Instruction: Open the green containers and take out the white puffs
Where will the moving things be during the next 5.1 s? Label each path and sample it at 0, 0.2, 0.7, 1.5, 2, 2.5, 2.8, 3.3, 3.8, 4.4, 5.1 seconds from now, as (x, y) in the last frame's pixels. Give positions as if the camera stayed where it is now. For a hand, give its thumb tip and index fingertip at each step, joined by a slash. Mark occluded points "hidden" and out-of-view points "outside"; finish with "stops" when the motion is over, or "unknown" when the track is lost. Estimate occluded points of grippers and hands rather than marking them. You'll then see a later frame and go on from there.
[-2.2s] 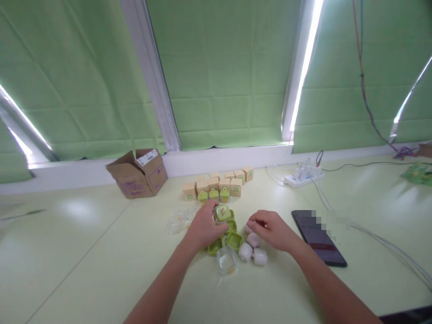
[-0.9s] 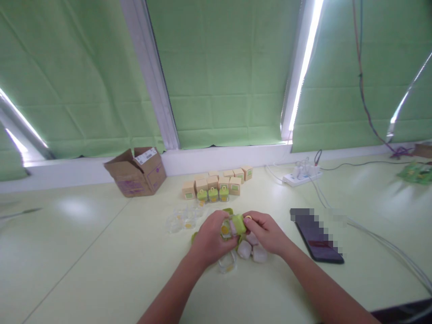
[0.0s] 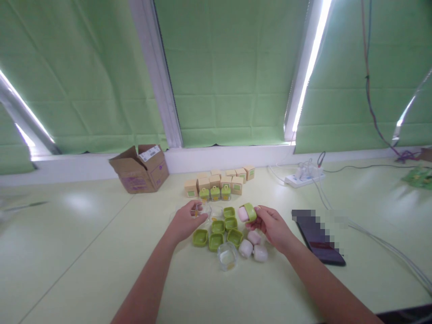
green square lid: (250, 212) (250, 213) (250, 213) (249, 225) (246, 231) (232, 229) (231, 229) (230, 227) (230, 227) stops
white puff: (243, 214) (244, 214) (244, 214) (245, 233) (242, 238) (240, 226) (241, 227) (239, 230) (241, 229) (246, 221) (268, 240)
left hand: (206, 215)/(203, 206) (203, 216)/(200, 207) (202, 222)/(202, 213) (229, 232)/(239, 214) (235, 247)/(246, 227) (232, 240)/(238, 221) (234, 238)/(238, 219) (232, 234)/(240, 224) (231, 231)/(241, 224) (235, 235)/(238, 218) (232, 233)/(234, 216)
right hand: (254, 208)/(250, 217) (254, 208)/(250, 216) (254, 208)/(250, 216) (249, 218)/(247, 230) (245, 222)/(243, 236) (242, 234)/(238, 216) (239, 237)/(234, 218) (238, 239)/(232, 220) (238, 237)/(234, 223) (244, 230)/(244, 218) (269, 251)/(264, 238)

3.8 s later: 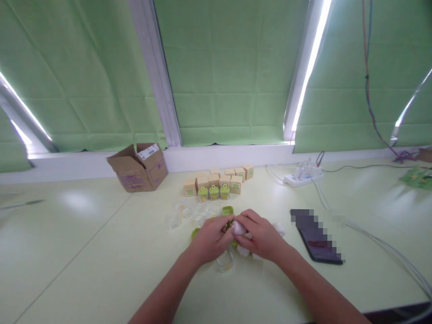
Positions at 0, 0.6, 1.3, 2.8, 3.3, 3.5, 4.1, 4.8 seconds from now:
green square lid: (228, 226) (230, 225) (228, 223) (233, 226) (233, 232) stops
white puff: (239, 228) (244, 221) (266, 239) hidden hidden hidden hidden hidden
left hand: (229, 230)/(239, 223) (233, 234)/(236, 217) (230, 232)/(232, 215) (234, 236)/(238, 219) (238, 243)/(241, 221) stops
right hand: (236, 237)/(232, 222) (242, 229)/(242, 217) (267, 250)/(262, 237) (247, 232)/(242, 229) (242, 231)/(239, 231) (242, 231)/(241, 235) stops

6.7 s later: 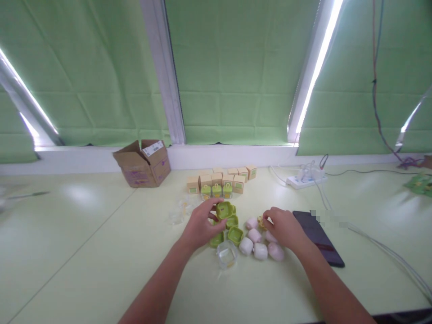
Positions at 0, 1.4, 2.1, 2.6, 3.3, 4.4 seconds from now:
green square lid: (224, 210) (186, 222) (187, 220) stops
green square lid: (206, 190) (206, 190) (206, 190) (206, 188) (209, 183) (243, 224)
clear plastic cup: (207, 196) (207, 196) (207, 196) (207, 193) (210, 188) (235, 230)
small yellow ring handle: (206, 187) (206, 187) (206, 187) (206, 186) (209, 181) (251, 222)
left hand: (224, 219)/(224, 202) (184, 226)/(186, 222) (197, 206)/(191, 206) (208, 189)/(201, 192) (213, 190)/(206, 185) (244, 238)/(243, 216)
right hand: (266, 218)/(266, 222) (263, 217)/(265, 222) (262, 217)/(265, 221) (261, 216)/(263, 220) (260, 216)/(262, 221) (248, 223)/(247, 229)

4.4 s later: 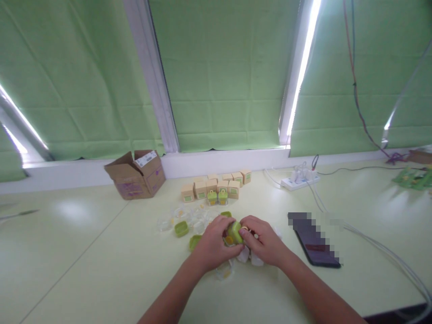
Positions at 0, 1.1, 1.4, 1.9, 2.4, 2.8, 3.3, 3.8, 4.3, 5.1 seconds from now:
green square lid: (236, 232) (238, 232) (248, 222) (252, 218) (252, 218) (252, 219) (251, 220) (249, 242) (245, 238) (231, 233)
clear plastic cup: (229, 238) (228, 237) (225, 231) (182, 232) (174, 231) (174, 231) (174, 233) stops
white puff: hidden (232, 235) (240, 224) (244, 219) (245, 219) (245, 220) (244, 224) (247, 252) (246, 248) (240, 235)
left hand: (240, 246)/(238, 223) (239, 247)/(238, 224) (233, 242)/(231, 220) (187, 244)/(192, 229) (179, 242)/(183, 227) (176, 238)/(179, 222) (196, 223)/(193, 207) (234, 250)/(247, 231) (233, 259)/(245, 234) (233, 238)/(236, 224)
right hand: (243, 231)/(243, 236) (245, 227)/(242, 234) (252, 217)/(250, 228) (256, 213)/(252, 223) (256, 213)/(251, 222) (256, 213)/(251, 222) (254, 215)/(252, 223) (245, 232)/(240, 235) (248, 224)/(240, 234) (238, 247)/(234, 229)

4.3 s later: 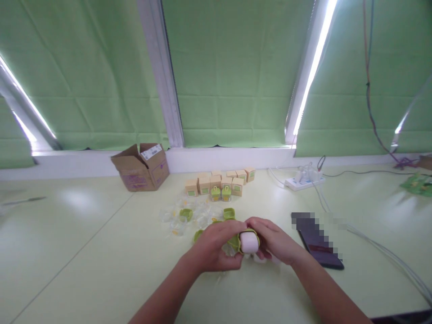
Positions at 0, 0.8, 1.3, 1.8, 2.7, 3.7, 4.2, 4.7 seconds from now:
green square lid: (248, 234) (235, 228) (233, 229) (234, 228) (235, 226) (229, 220) (231, 221) (236, 228)
white puff: (249, 243) (245, 233) (245, 235) (243, 233) (260, 223) (278, 229) (279, 225) (279, 225)
left hand: (236, 253)/(249, 230) (236, 233)/(239, 219) (237, 234)/(243, 230) (234, 233)/(242, 221) (234, 236)/(238, 217) (228, 230)/(230, 212) (230, 232)/(233, 214) (236, 240)/(240, 220)
right hand: (252, 221)/(243, 230) (241, 242)/(238, 224) (241, 241)/(235, 221) (239, 239)/(235, 224) (249, 226)/(250, 216) (274, 218)/(275, 219) (273, 214)/(275, 212) (247, 231)/(242, 232)

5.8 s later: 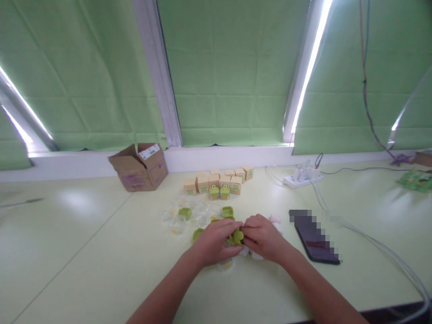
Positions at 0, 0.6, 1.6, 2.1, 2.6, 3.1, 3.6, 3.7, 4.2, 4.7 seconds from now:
green square lid: (237, 237) (236, 236) (236, 236) (237, 231) (195, 211) (186, 223) (188, 227) stops
small yellow ring handle: hidden hidden hidden (250, 230) (261, 216) (264, 220) (263, 221) (263, 221) (260, 219) (258, 222)
left hand: (238, 248)/(245, 227) (239, 248)/(243, 226) (236, 246)/(245, 228) (232, 240)/(240, 222) (195, 217)/(199, 205) (180, 231)/(183, 225) (184, 234)/(189, 228) (185, 234)/(189, 229) (192, 223)/(192, 219) (210, 208)/(208, 200)
right hand: (241, 237)/(242, 241) (242, 236)/(243, 240) (244, 237)/(246, 240) (249, 233)/(251, 239) (264, 215)/(263, 219) (267, 218)/(267, 222) (266, 219)/(266, 223) (266, 219)/(266, 223) (262, 215)/(265, 222) (260, 214)/(265, 223)

